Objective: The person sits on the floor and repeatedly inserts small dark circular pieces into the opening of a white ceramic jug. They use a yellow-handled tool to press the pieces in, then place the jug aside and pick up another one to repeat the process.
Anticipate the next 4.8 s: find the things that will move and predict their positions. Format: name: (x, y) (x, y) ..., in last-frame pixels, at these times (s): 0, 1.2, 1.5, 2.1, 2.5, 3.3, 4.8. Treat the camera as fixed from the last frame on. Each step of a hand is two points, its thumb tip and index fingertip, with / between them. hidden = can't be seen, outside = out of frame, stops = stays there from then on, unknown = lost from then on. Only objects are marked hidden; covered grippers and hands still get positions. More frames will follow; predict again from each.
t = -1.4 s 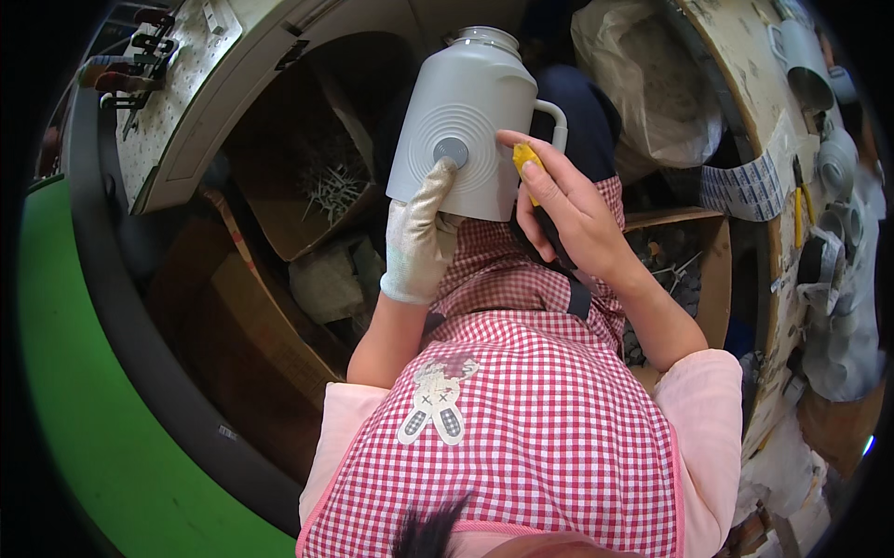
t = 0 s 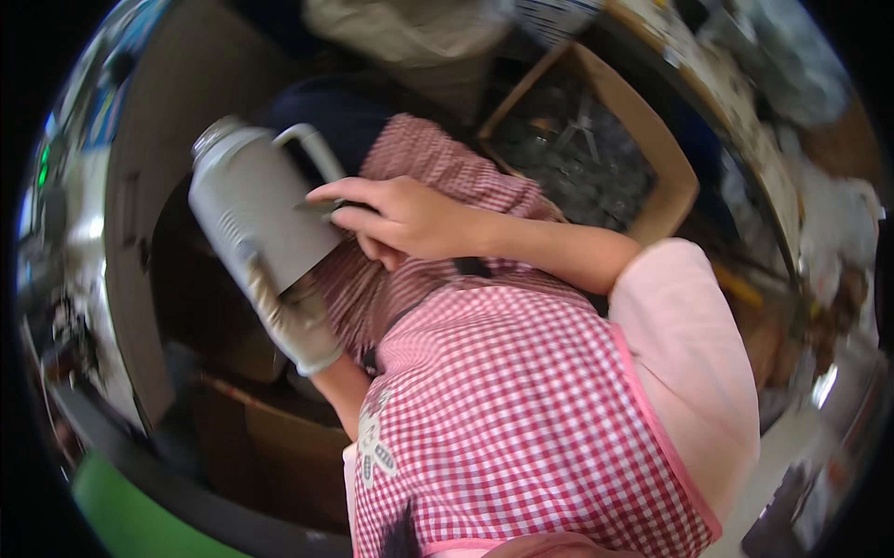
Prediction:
white jug with handle: (258, 206) (265, 214) (276, 216) (285, 236) (302, 277) (294, 269) (294, 252)
yellow-handled knife: (342, 208) (334, 196) (294, 249) (296, 250) (268, 272) (507, 135) (615, 175)
small dark gray disc: (247, 248) (293, 238) (283, 254) hidden hidden (457, 142) hidden
left hand: (254, 280)/(249, 249) (299, 265)/(283, 233) (317, 299)/(298, 266) (253, 342)/(251, 309) (253, 362)/(252, 330) (274, 347)/(266, 319) (301, 317)/(274, 315)
right hand: (348, 221)/(325, 197) (325, 241)/(307, 209) (303, 269)/(286, 241) (277, 297)/(273, 294) (260, 323)/(253, 316) (478, 140)/(466, 127) (602, 154)/(595, 152)

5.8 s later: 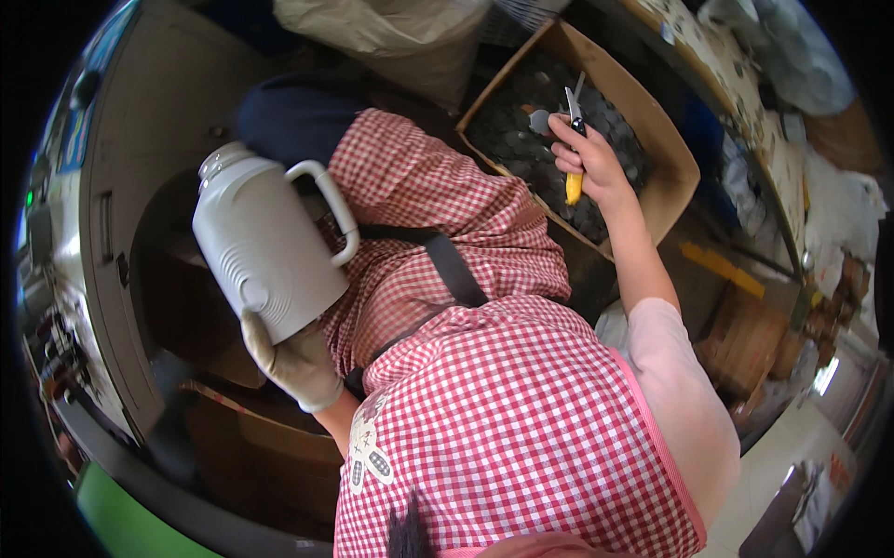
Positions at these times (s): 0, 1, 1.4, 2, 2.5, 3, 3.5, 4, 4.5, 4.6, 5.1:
white jug with handle: (265, 244) (269, 223) (276, 219) (265, 226) (253, 231) (263, 222) (260, 222) (247, 228) (249, 239) (245, 241) (258, 240)
yellow-handled knife: (576, 142) (326, 203) (345, 194) (302, 185) (320, 193) (366, 280) (358, 288) (352, 295) (318, 262) (309, 252) hidden
small dark gray disc: (542, 123) (299, 256) (313, 250) (279, 262) (260, 257) (264, 250) (251, 255) (237, 267) (250, 266) (251, 254) (261, 238)
left hand: (249, 326)/(248, 289) (320, 285)/(297, 255) (307, 268)/(297, 243) (293, 281)/(269, 258) (269, 262)/(255, 248) (294, 274)/(264, 252) (282, 281)/(252, 256) (278, 279)/(242, 259) (255, 284)/(251, 254) (259, 283)/(261, 254) (266, 272)/(274, 245)
right hand: (552, 123)/(546, 121) (300, 252)/(313, 242) (311, 243)/(332, 227) (276, 262)/(297, 195) (303, 214)/(286, 196) (314, 260)/(276, 242) (316, 286)/(262, 244) (288, 281)/(247, 256) (303, 228)/(265, 212) (304, 255)/(259, 244) (317, 250)/(259, 245)

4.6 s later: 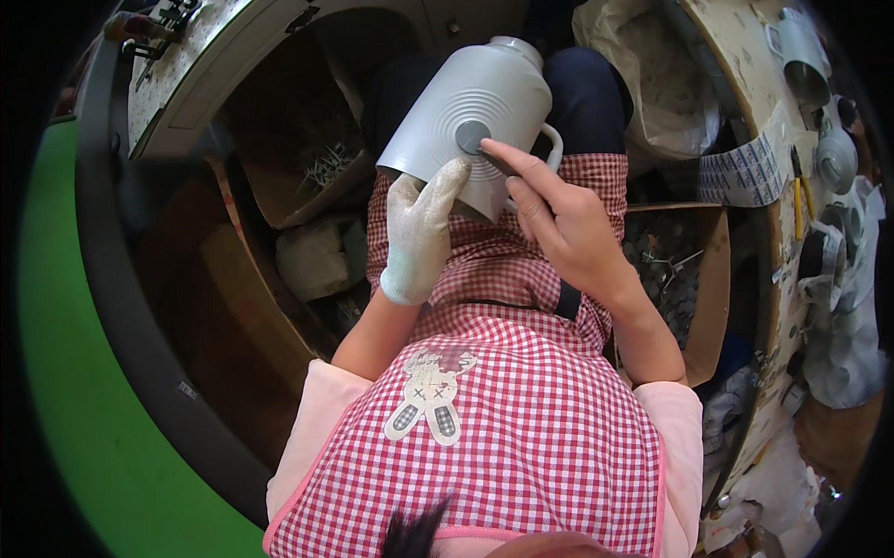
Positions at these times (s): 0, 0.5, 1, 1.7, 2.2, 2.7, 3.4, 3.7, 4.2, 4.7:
white jug with handle: (469, 123) (473, 135) (472, 133) (509, 142) (464, 150) hidden (127, 33) (120, 37) stops
yellow-handled knife: (528, 188) hidden hidden (612, 185) (581, 161) (608, 102) (610, 102) (633, 145) (665, 204) (601, 148)
small dark gray disc: (472, 137) (488, 138) (499, 144) (459, 167) (447, 183) hidden hidden hidden hidden hidden
left hand: (462, 162)/(468, 144) (474, 161)/(479, 151) (493, 163)/(491, 189) (445, 168)/(451, 158) (364, 167)/(372, 143) unknown
right hand: (521, 185)/(498, 141) (521, 192)/(498, 141) (530, 207)/(508, 147) (610, 115)/(595, 106) (577, 69)/(547, 90) (595, 86)/(591, 82) (597, 84)/(592, 82) (640, 100)/(627, 93) (686, 162)/(661, 137) (595, 107)/(579, 94)

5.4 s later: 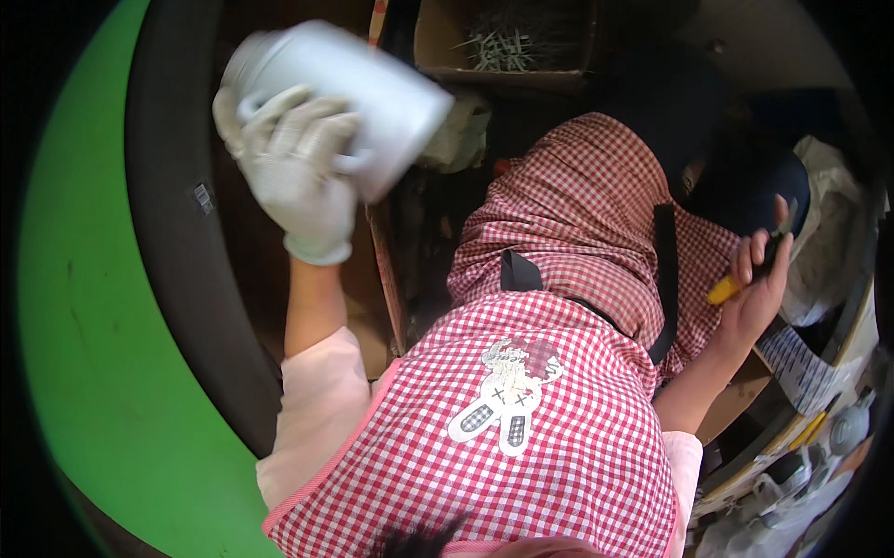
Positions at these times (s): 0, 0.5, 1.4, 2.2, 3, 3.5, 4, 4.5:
white jug with handle: (342, 105) (653, 234) (675, 174) (629, 137) hidden hidden (818, 161) (777, 156)
yellow-handled knife: (757, 262) (757, 183) (811, 336) (704, 339) (868, 335) (870, 344) stops
white plastic sprue: hidden (715, 81) (615, 202) (649, 301) hidden hidden hidden hidden
left hand: (346, 146)/(349, 139) (714, 126)/(697, 46) (627, 249)/(656, 176) (643, 263)/(658, 243) outside/(393, 8) (677, 51)/outside (721, 230)/(811, 88) (719, 262)/(810, 149)
right hand: (788, 238)/(775, 198) (758, 199)/(742, 167) (746, 289)/(762, 255) (672, 265)/(662, 316) (860, 313)/(867, 321) (800, 236)/(798, 237) (765, 256)/(787, 217) (719, 257)/(722, 220)

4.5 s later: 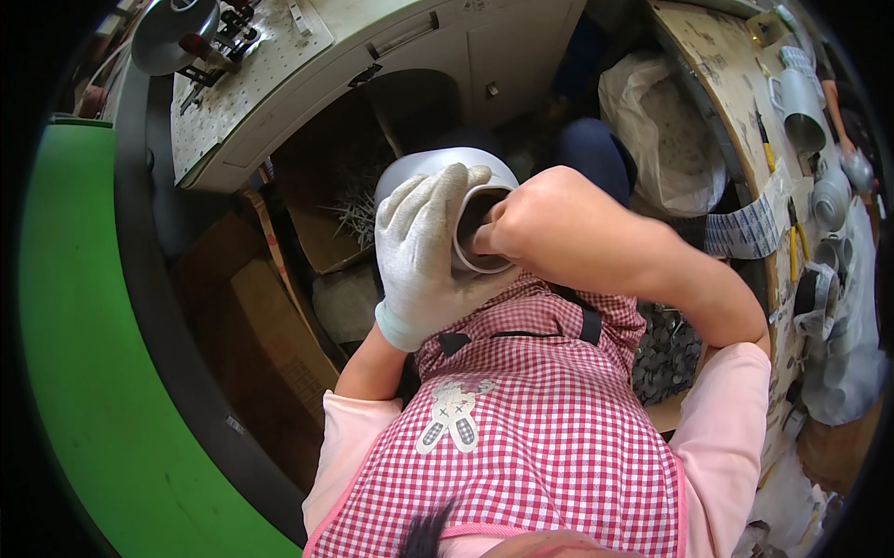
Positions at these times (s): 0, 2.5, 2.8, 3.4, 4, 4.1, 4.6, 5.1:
white jug with handle: (447, 195) (556, 220) (537, 222) (507, 195) (494, 188) (495, 187) (490, 170) (523, 188)
small dark gray disc: hidden hidden hidden hidden hidden hidden (692, 340) (588, 236)
left hand: (512, 259)/(459, 166) (493, 247)/(516, 224) (473, 233)/(480, 221) (484, 240)/(457, 201) (469, 234)/(445, 195) (468, 232)/(443, 195) (473, 230)/(449, 191) (474, 234)/(482, 216)
right hand: (509, 257)/(494, 236) outside unknown

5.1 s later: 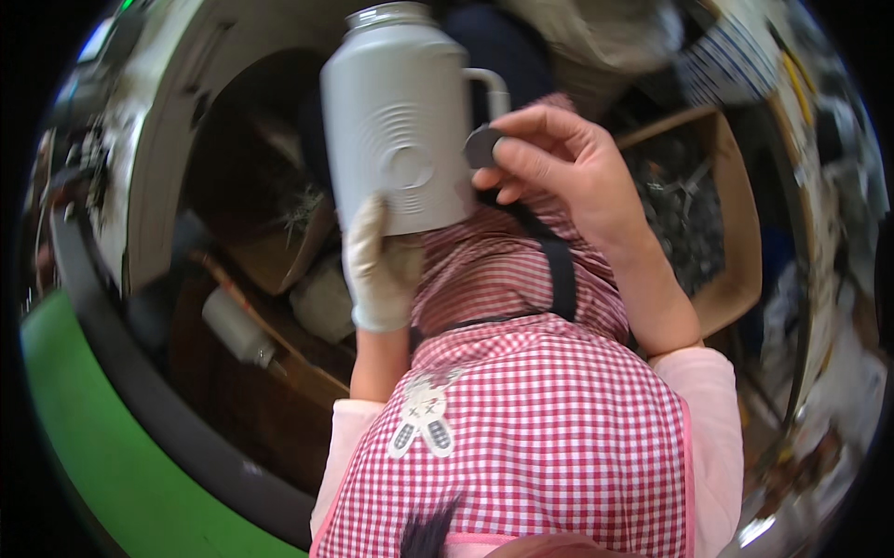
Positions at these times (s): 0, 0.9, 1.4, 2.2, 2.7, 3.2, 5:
white jug with handle: (398, 123) (402, 132) (388, 135) (388, 122) (388, 134) (389, 153) (423, 102)
yellow-handled knife: hidden hidden hidden hidden hidden (438, 197) (556, 20)
small dark gray disc: (483, 146) (437, 178) (397, 178) (392, 156) (353, 183) (400, 155) (407, 151)
left hand: (357, 207)/(369, 178) (417, 189)/(408, 159) (394, 208)/(380, 177) (399, 158)/(371, 135) (336, 200)/(345, 169) (373, 193)/(401, 165) (364, 172)/(358, 145)
right hand: (514, 147)/(498, 129) (440, 165)/(459, 179) (399, 168)/(453, 106) outside outside (463, 177)/(414, 148) outside

